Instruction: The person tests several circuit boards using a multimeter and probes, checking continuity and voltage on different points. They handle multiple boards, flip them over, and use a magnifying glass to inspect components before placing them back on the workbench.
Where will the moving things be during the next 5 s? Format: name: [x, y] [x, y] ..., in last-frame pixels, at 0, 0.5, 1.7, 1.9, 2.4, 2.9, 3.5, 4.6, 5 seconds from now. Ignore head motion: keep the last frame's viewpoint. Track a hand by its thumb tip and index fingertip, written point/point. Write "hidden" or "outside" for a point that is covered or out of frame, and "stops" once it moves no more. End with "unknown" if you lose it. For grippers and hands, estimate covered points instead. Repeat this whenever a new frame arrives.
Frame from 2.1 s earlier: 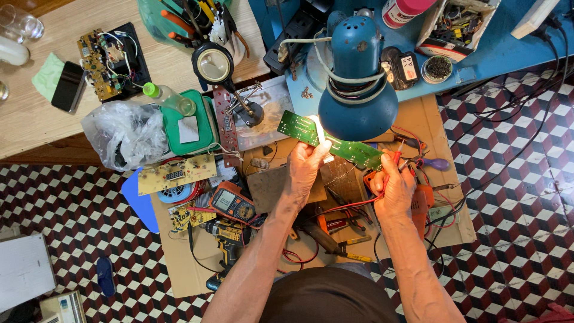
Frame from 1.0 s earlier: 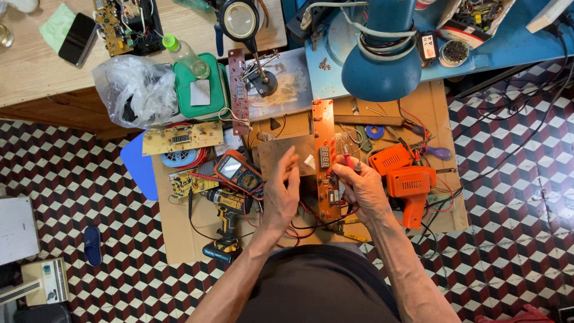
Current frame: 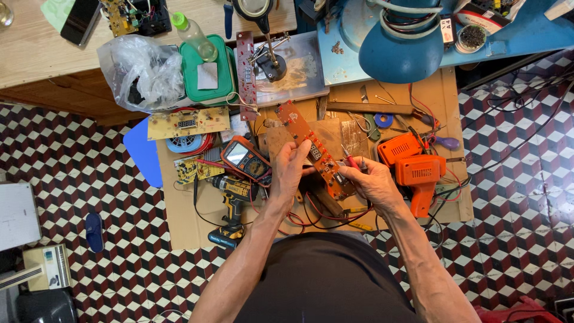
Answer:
long red-brown circuit board with green back: [316, 151] [321, 149] [320, 124] [335, 108] [351, 91] [302, 107] [202, 205] [200, 195] [200, 195]
red multimeter probe: [352, 162] [359, 163] [374, 142] [387, 128] [400, 131] [363, 137] [302, 196] [287, 209] [280, 216]
left hand: [306, 145]/[307, 149] [325, 159]/[313, 143] [300, 109]/[306, 107] [311, 98]/[316, 99] [324, 91]/[326, 90] [286, 107]/[297, 102] [193, 203]/[198, 199] [183, 144]/[192, 142] [191, 145]/[202, 144]
right hand: [344, 169]/[341, 168] [349, 169]/[348, 168] [370, 143]/[365, 147] [383, 127]/[374, 130] [394, 113]/[385, 114] [356, 142]/[350, 144] [296, 201]/[296, 208] [283, 216]/[283, 216] [275, 221]/[278, 221]

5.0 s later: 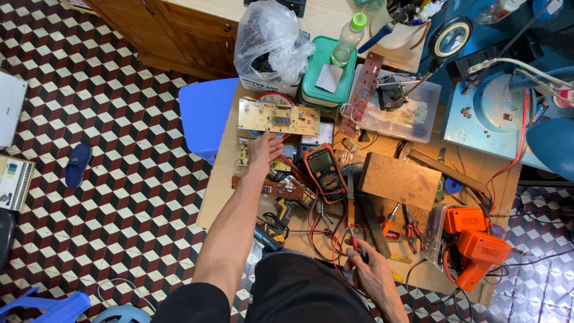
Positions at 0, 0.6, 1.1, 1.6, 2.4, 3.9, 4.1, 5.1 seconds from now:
long red-brown circuit board with green back: [268, 188] [269, 188] [275, 199] [284, 201] [269, 193] stops
yellow circuit board with heatsink: [271, 159] [271, 159] [271, 159] [271, 159] [267, 156] [464, 204] [463, 197] [473, 191]
left hand: [268, 132]/[274, 134] [266, 195]/[266, 177] [273, 205]/[270, 191] [281, 207]/[277, 193] [245, 148]/[244, 155] [455, 194]/[445, 180] [451, 183]/[444, 174] [468, 170]/[454, 166]
right hand: [351, 247]/[347, 247] [344, 251]/[342, 251] [343, 253]/[342, 254] [342, 249]/[340, 248] [347, 252]/[345, 250] [524, 206]/[507, 196] [529, 201]/[511, 198] [536, 189]/[512, 192]

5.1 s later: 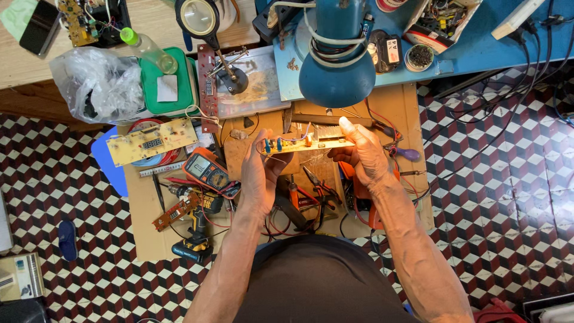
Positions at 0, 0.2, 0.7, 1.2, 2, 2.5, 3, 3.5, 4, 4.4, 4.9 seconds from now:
yellow circuit board with heatsink: [307, 144] [308, 145] [299, 155] [297, 158] [294, 163] [294, 155] [292, 159] [288, 159] [290, 173] [296, 175] [298, 173]
left hand: [261, 135]/[271, 131] [266, 141]/[264, 127] [267, 157]/[273, 148] [267, 161]/[272, 153] [268, 166]/[273, 162] [267, 169]/[262, 159] [262, 172]/[257, 155] [260, 172]/[253, 153] [259, 175]/[252, 162] [258, 172]/[260, 164] [258, 172]/[259, 160]
right hand: [346, 121]/[338, 131] [345, 125]/[338, 124] [338, 141]/[333, 128] [336, 145]/[331, 131] [330, 153]/[329, 136] [329, 156]/[324, 137] [328, 163]/[323, 146] [326, 164]/[321, 147] [324, 157]/[320, 145] [333, 154]/[327, 148] [335, 154]/[329, 147]

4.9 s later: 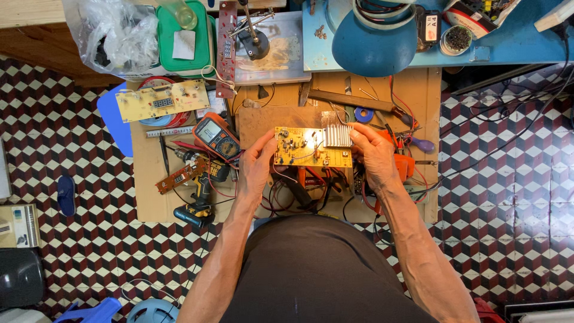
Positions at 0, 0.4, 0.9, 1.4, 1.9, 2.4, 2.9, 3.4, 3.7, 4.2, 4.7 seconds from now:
yellow circuit board with heatsink: [313, 147] [313, 144] [315, 142] [317, 143] [327, 134] [351, 120] [355, 117] [353, 115] [352, 116] [348, 118] [337, 122]
left hand: [272, 141]/[274, 130] [273, 143]/[275, 129] [276, 143]/[278, 131] [280, 143]/[282, 131] [294, 126]/[293, 111] [330, 88]/[328, 76] [336, 84]/[337, 71] [337, 86]/[338, 70] [336, 87]/[339, 71] [334, 87]/[335, 76] [318, 97]/[318, 84]
right hand: [353, 132]/[347, 125] [355, 132]/[350, 122] [357, 134]/[351, 123] [357, 135]/[352, 126] [370, 134]/[365, 126] [390, 139]/[392, 133] [390, 144]/[394, 135] [388, 146]/[392, 137] [387, 146]/[391, 137] [383, 148]/[387, 139] [375, 151]/[376, 143]

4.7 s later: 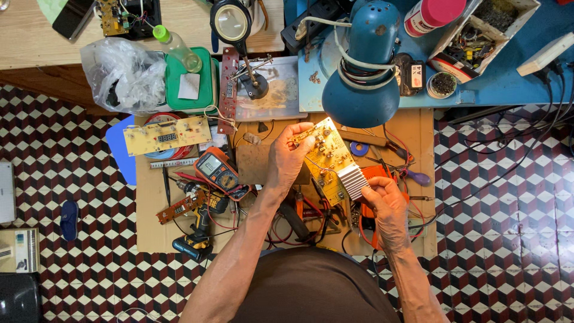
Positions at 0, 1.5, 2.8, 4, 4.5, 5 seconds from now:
yellow circuit board with heatsink: [331, 161] [333, 167] [299, 168] [284, 162] [231, 190] [228, 167]
black magnifying glass with stand: [231, 22] [231, 22] [231, 22] [231, 22] [233, 26] [215, 152]
left hand: [312, 139]/[312, 127] [293, 135]/[311, 133] [272, 165]/[278, 159] [256, 169]/[253, 165] [197, 203]/[214, 195] [194, 168]/[211, 158]
right hand: [368, 190]/[370, 181] [372, 191]/[372, 183] [418, 145]/[402, 145] [416, 157]/[389, 177] [240, 62]/[249, 67] [267, 183]/[269, 184]

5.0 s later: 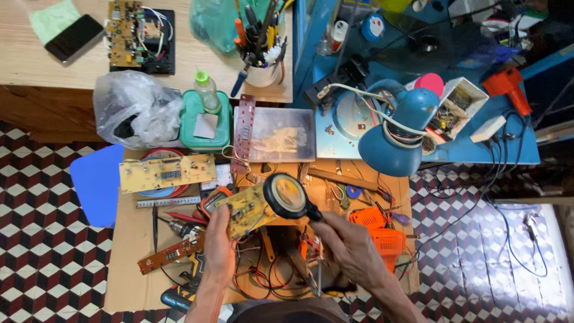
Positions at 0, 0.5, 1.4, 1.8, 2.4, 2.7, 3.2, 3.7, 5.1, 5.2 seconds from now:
yellow circuit board with heatsink: [256, 208] [345, 201] [354, 200] [354, 198] [371, 194] [373, 193] [373, 191] [372, 192] [255, 213] [234, 218]
black magnifying glass with stand: [286, 195] [324, 235] [409, 227] [387, 217] [367, 212] [370, 207] [371, 206] [370, 207] [338, 183] [332, 137]
left hand: [223, 209]/[236, 199] [309, 196]/[314, 192] [321, 195]/[328, 192] [322, 191]/[333, 189] [335, 189]/[346, 190] [340, 192]/[348, 188] [338, 190]/[347, 187] [338, 190]/[347, 187] [219, 223]/[231, 212] [199, 231]/[210, 220]
right hand: [316, 225]/[313, 225] [330, 273]/[328, 263] [380, 260]/[379, 253] [375, 250]/[365, 237] [357, 244]/[353, 225] [360, 239]/[353, 225] [360, 238]/[354, 222] [359, 239]/[354, 223] [340, 223]/[340, 214] [323, 176]/[331, 178]

